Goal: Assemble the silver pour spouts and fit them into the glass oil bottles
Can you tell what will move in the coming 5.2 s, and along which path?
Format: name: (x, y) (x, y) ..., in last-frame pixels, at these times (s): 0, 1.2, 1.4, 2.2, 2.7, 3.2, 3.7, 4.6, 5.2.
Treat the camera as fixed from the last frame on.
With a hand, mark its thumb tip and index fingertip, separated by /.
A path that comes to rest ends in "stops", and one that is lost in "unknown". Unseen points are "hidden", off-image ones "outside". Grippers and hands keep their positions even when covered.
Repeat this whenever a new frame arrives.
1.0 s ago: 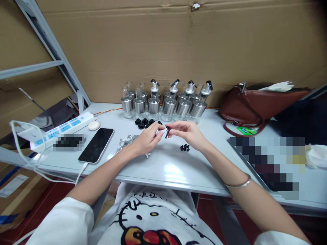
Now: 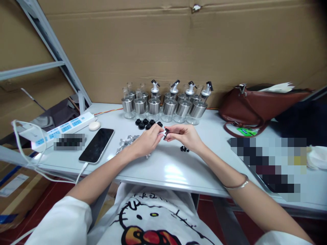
silver pour spout with black stopper: (162, 133) (161, 134) (161, 134) (162, 135) (161, 134) (161, 133) (162, 134) (165, 128) (170, 130)
left hand: (163, 134)/(163, 135) (164, 138)/(164, 133) (167, 142)/(166, 133) (167, 141)/(166, 134) (165, 140)/(163, 132) (166, 140)/(163, 129) (166, 141)/(165, 130) (166, 140)/(161, 124) (164, 139)/(167, 129)
right hand: (166, 137)/(165, 131) (167, 134)/(164, 131) (167, 133)/(167, 132) (168, 137)/(169, 133) (168, 139)/(168, 133) (168, 138)/(168, 132) (169, 139)/(168, 133) (174, 126)/(173, 125) (174, 123)/(168, 120)

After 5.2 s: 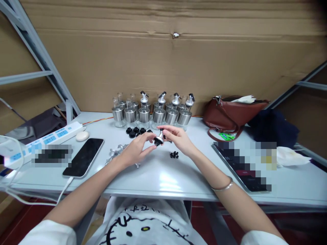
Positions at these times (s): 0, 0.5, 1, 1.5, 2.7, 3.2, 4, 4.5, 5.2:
silver pour spout with black stopper: (159, 139) (153, 136) (153, 137) (152, 142) (154, 138) (173, 102) (201, 92) (231, 91) (175, 122)
thin black tube: (164, 139) (161, 137) (157, 142) (154, 149) hidden hidden hidden hidden hidden
glass oil bottle with steel sleeve: (182, 108) (182, 108) (182, 108) (182, 108) hidden hidden hidden (189, 119) (163, 157)
left hand: (154, 147)/(156, 137) (153, 143)/(152, 134) (151, 144)/(152, 135) (149, 149)/(149, 143) (151, 142)/(152, 136) (148, 142)/(152, 135) (149, 143)/(155, 138) (176, 162)/(160, 133) (169, 169)/(171, 160)
right hand: (162, 132)/(157, 129) (161, 132)/(158, 128) (156, 142)/(153, 135) (158, 148)/(153, 141) (154, 143)/(150, 134) (171, 110)/(169, 99) (188, 92)/(198, 88) (208, 94)/(235, 90) (164, 129)/(173, 117)

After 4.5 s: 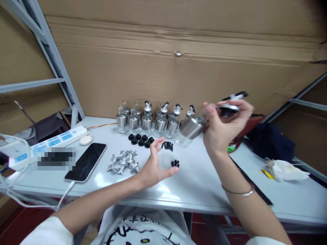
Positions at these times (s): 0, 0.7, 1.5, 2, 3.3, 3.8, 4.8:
silver pour spout with black stopper: (229, 107) (178, 131) (172, 130) (169, 131) (172, 136) (171, 131) (186, 106)
glass oil bottle with steel sleeve: (191, 129) (165, 164) (165, 166) (163, 165) (164, 170) (169, 163) (182, 118)
left hand: (178, 170)/(163, 141) (171, 176)/(172, 168) (171, 176)/(172, 169) (170, 175)/(172, 173) (170, 179)/(172, 177) (175, 169)/(168, 150) (176, 168)/(172, 158)
right hand: (208, 108)/(232, 106) (167, 137)/(176, 126) (165, 139)/(170, 130) (162, 148)/(169, 128) (163, 149)/(171, 142) (165, 142)/(170, 129) (182, 125)/(196, 113)

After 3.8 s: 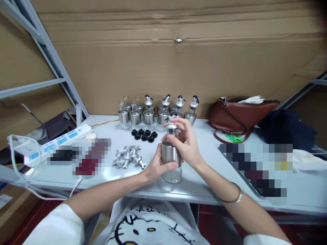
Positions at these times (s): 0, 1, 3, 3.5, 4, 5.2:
silver pour spout with black stopper: (172, 125) (188, 97) stops
glass oil bottle with steel sleeve: (171, 157) (183, 110) stops
left hand: (178, 163)/(171, 144) (179, 162)/(176, 152) unknown
right hand: (166, 136)/(171, 123) (185, 118)/(199, 104) unknown

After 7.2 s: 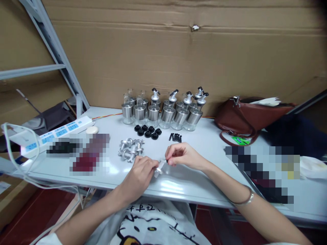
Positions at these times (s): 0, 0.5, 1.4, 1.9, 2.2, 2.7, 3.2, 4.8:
black smartphone in white case: (91, 153) (91, 153) (91, 153) (91, 153) (91, 153) (91, 153) (91, 153) (132, 216)
silver pour spout: (160, 167) (162, 172) (163, 152) (174, 135) (176, 137) (169, 141) (167, 145) (179, 135)
small black spout cap: (168, 161) (170, 167) hidden hidden hidden hidden hidden hidden
round black stopper: hidden hidden (155, 137) (156, 135) (155, 133) (163, 140) (162, 144) (176, 134)
left hand: (152, 166)/(158, 169) (156, 170)/(161, 172) (139, 147)/(143, 143) (156, 135)/(154, 133) (158, 133)/(157, 131) (160, 143)/(160, 138) (161, 146)/(159, 144) (123, 238)/(135, 206)
right hand: (168, 165)/(168, 161) (171, 174)/(165, 165) (168, 151)/(168, 150) (177, 135)/(179, 135) (176, 137)/(180, 135) (172, 143)/(174, 142) (169, 147)/(173, 146) (180, 139)/(181, 132)

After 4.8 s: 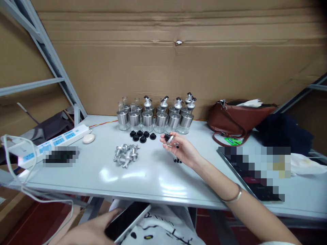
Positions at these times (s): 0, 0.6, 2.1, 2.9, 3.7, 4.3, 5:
black smartphone in white case: (128, 222) (148, 212) (137, 211) (113, 216) stops
silver pour spout: (170, 139) (174, 149) (170, 142) hidden hidden hidden hidden
round black stopper: (167, 137) (172, 148) (169, 140) (171, 137) hidden hidden hidden
round black stopper: (153, 136) (153, 136) (153, 136) (153, 136) (152, 136) (155, 137) (160, 151)
left hand: outside/(131, 212) (152, 203)/(153, 198) (130, 195)/(134, 188) (117, 198)/(117, 195) (115, 214)/(118, 198) (114, 216)/(118, 197) (117, 214)/(118, 198)
right hand: (171, 142)/(172, 136) (170, 130)/(169, 148) (167, 143)/(167, 137) (167, 139)/(166, 140) (151, 139)/(149, 131) (153, 138)/(149, 132) (157, 144)/(156, 138)

